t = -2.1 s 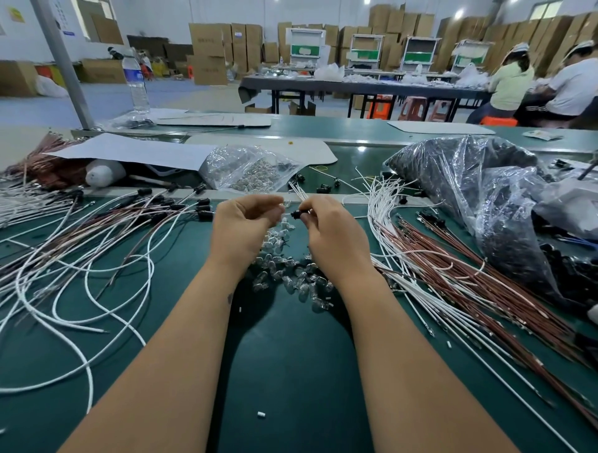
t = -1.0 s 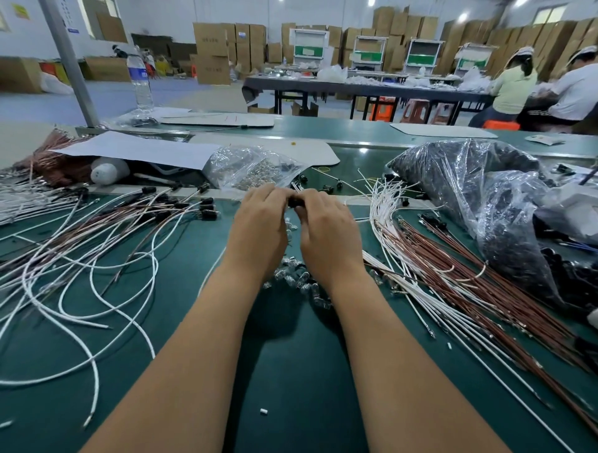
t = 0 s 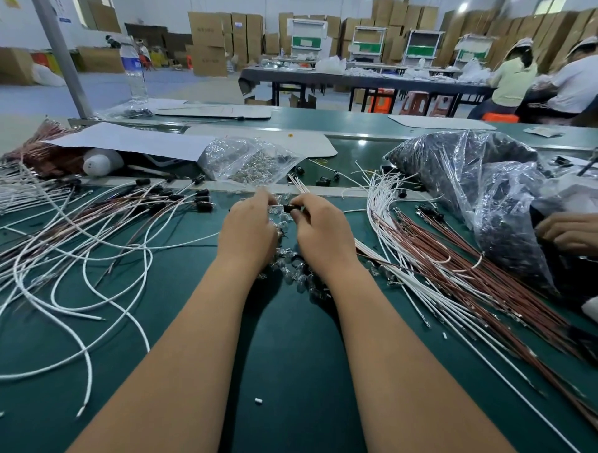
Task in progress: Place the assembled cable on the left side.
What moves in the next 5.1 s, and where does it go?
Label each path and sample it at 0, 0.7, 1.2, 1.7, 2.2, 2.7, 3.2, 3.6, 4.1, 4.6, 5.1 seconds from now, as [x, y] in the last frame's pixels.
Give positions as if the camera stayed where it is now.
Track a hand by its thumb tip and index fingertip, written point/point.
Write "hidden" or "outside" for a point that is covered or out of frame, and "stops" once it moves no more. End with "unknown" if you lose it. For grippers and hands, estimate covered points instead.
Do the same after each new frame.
black plastic socket: [292, 208] [285, 197] [291, 199] [298, 201] [299, 202] [300, 204] [308, 216] [301, 209] [294, 202] [298, 202] [303, 207]
white cable: [192, 242] [187, 246] [185, 251] [185, 253] [182, 256] [184, 259] [197, 255] [197, 255] [187, 257] [189, 257] [195, 255]
brown cable: hidden hidden hidden hidden hidden hidden [381, 224] [379, 188] [325, 199] [312, 204] [317, 210]
left hand: [256, 212]/[269, 196] [274, 197]/[280, 198] [281, 199]/[284, 198] [287, 203]/[288, 202] [291, 204]/[295, 198] [294, 206]/[295, 201] [300, 211]/[300, 214] [291, 204]/[292, 209] [284, 199]/[286, 205] [289, 198]/[289, 204] [293, 210]/[295, 208]
right hand: [296, 208]/[289, 206] [299, 201]/[297, 198] [308, 199]/[301, 198] [310, 195]/[306, 202] [293, 201]/[292, 201] [304, 189]/[302, 193] [397, 233]/[396, 230] [404, 203]/[397, 192] [348, 198]/[335, 194] [339, 208]/[319, 200] [315, 213]/[306, 194]

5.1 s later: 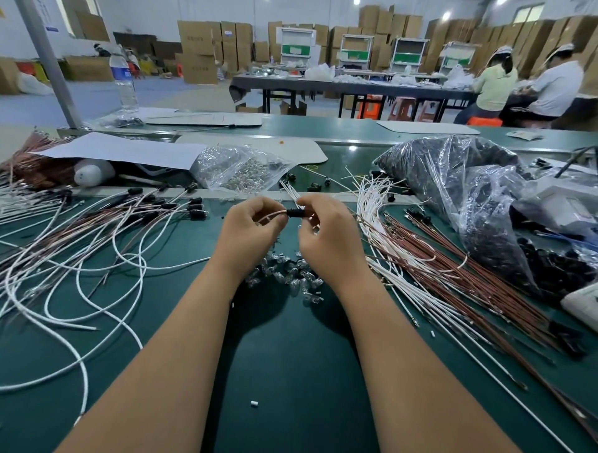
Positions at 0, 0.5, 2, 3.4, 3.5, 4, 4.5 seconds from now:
black plastic socket: [295, 213] [309, 214] [290, 213] [296, 215] [296, 214] [293, 211] [293, 209]
white cable: [190, 263] [261, 210] [195, 255] [192, 265] [192, 265] [187, 266] [179, 266]
brown cable: [308, 216] [263, 207] [335, 289] [336, 292] [336, 292] [185, 263] [176, 263]
left hand: [285, 216]/[287, 215] [225, 214]/[229, 211] [283, 220]/[284, 223] [285, 223]/[290, 225] [284, 221]/[291, 224] [284, 217]/[285, 221] [285, 217]/[288, 212]
right hand: [307, 218]/[298, 200] [311, 214]/[312, 211] [310, 209]/[306, 210] [308, 210]/[307, 210] [306, 209]/[307, 208] [311, 215]/[304, 214] [297, 210]/[303, 217]

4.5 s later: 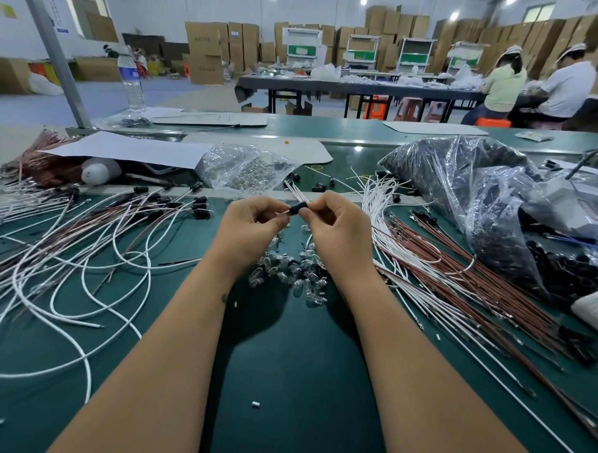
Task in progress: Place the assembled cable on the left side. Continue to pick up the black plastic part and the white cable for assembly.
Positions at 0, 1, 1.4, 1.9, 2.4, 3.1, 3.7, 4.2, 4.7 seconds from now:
black plastic socket: [297, 208] [257, 186] [273, 196] [252, 203] [293, 200] [296, 212] [297, 223] [296, 226] [282, 207]
white cable: [182, 264] [171, 254] [180, 249] [170, 261] [178, 270] [183, 265] [181, 270] [179, 268] [173, 248]
brown cable: [179, 262] [247, 195] [259, 205] [332, 276] [334, 282] [337, 285] [339, 291] [340, 295] [269, 207]
left hand: [289, 217]/[292, 211] [248, 195]/[256, 194] [265, 201]/[269, 203] [246, 209]/[252, 216] [287, 206]/[292, 206] [286, 216]/[290, 218] [291, 226]/[291, 224] [290, 228]/[290, 232] [262, 207]/[274, 203]
right hand: [301, 210]/[308, 217] [261, 262]/[259, 255] [288, 219]/[281, 219] [316, 209]/[310, 203] [318, 195]/[312, 194] [309, 205]/[304, 204] [309, 214]/[308, 221] [304, 220]/[305, 227] [320, 207]/[314, 199]

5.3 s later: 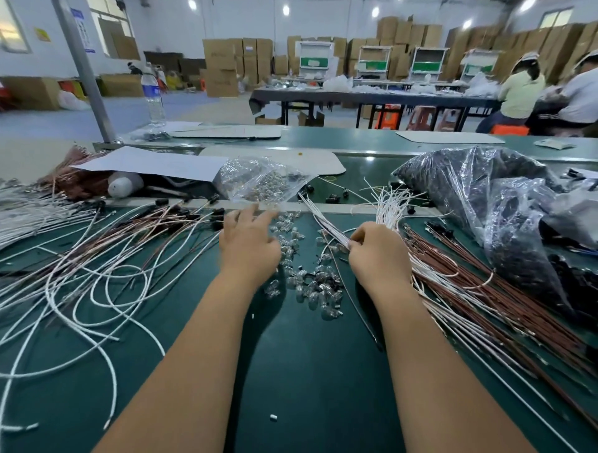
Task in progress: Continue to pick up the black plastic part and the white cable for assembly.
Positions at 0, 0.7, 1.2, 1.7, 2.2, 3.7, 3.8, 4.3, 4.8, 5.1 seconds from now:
black plastic socket: hidden hidden hidden hidden [317, 174] [309, 209] [304, 209] [311, 218] [307, 222] [331, 218]
brown cable: hidden [389, 210] [385, 196] [368, 194] [347, 192] [318, 210] [316, 210] [318, 217] [291, 217] [283, 204]
left hand: [268, 237]/[278, 208] [275, 227]/[280, 204] [325, 208]/[336, 200] [334, 199]/[335, 195] [331, 172]/[331, 165] [301, 211]/[306, 201] [302, 217]/[304, 200] [304, 221]/[303, 214] [299, 225]/[307, 218] [247, 204]/[254, 210]
right hand: [356, 237]/[354, 239] [396, 218]/[381, 198] [386, 209]/[378, 204] [372, 200]/[362, 205] [369, 215]/[356, 198] [330, 211]/[318, 203] [334, 213]/[318, 202] [329, 216]/[318, 215] [314, 224]/[306, 219] [336, 218]/[334, 220]

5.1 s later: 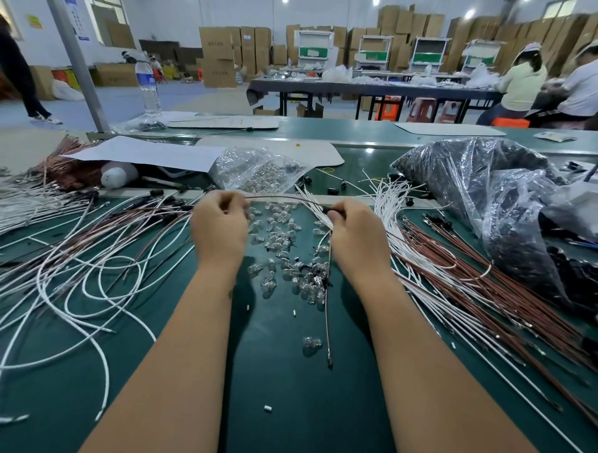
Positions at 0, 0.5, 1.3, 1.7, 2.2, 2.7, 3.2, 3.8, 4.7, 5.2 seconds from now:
black plastic socket: [327, 209] [305, 218] [309, 210] [311, 212] [288, 201] [278, 192] [291, 206] [290, 205] [295, 215] [303, 215]
brown cable: [278, 195] [217, 259] [207, 264] [200, 271] [184, 279] [184, 277] [182, 277] [181, 282] [181, 285] [186, 281]
white cable: hidden hidden hidden hidden hidden [345, 208] [322, 216] [385, 249] [317, 212] [385, 251]
left hand: [242, 195]/[249, 200] [297, 216]/[306, 214] [300, 214]/[301, 212] [300, 217]/[303, 214] [286, 204]/[286, 201] [271, 194]/[271, 195] [279, 208]/[281, 208] [280, 206]/[282, 208] [285, 214]/[289, 213] [293, 215]/[298, 214]
right hand: [332, 209]/[330, 211] [310, 221]/[305, 219] [330, 203]/[327, 202] [324, 207]/[321, 205] [359, 220]/[355, 222] [367, 220]/[357, 210] [351, 221]/[339, 208] [312, 216]/[305, 212] [326, 210]/[316, 206] [322, 219]/[307, 193]

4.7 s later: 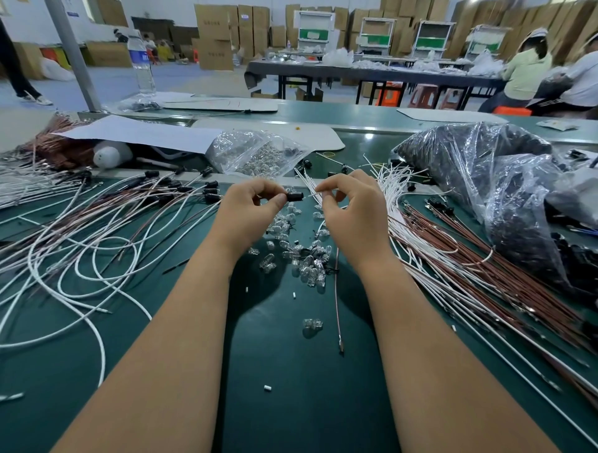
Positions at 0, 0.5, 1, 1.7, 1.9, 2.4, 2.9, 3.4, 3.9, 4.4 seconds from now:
black plastic socket: [294, 197] [303, 197] [336, 185] [303, 191] [298, 196] [294, 190] [308, 190] [308, 187] [303, 195] [283, 191]
brown cable: [177, 266] [182, 263] [282, 185] [292, 192] [283, 197] [279, 192] [206, 224] [204, 233] [195, 240] [188, 246]
white cable: [318, 193] [387, 234] [277, 190] [286, 201] [311, 196] [313, 188] [319, 188] [320, 186] hidden hidden
left hand: [284, 196]/[288, 195] [293, 197]/[297, 195] [214, 200]/[217, 169] [293, 196]/[300, 183] [286, 198]/[290, 194] [283, 194]/[289, 190] [295, 193]/[299, 191] [295, 191]/[302, 195] [291, 198]/[294, 204] [274, 197]/[277, 203]
right hand: [327, 191]/[316, 187] [323, 201]/[307, 174] [345, 184]/[342, 187] [311, 190]/[308, 189] [320, 195]/[319, 179] [327, 187]/[322, 185] [325, 187]/[321, 184] [322, 185]/[320, 184] [349, 180]/[337, 175] [368, 169]/[353, 180]

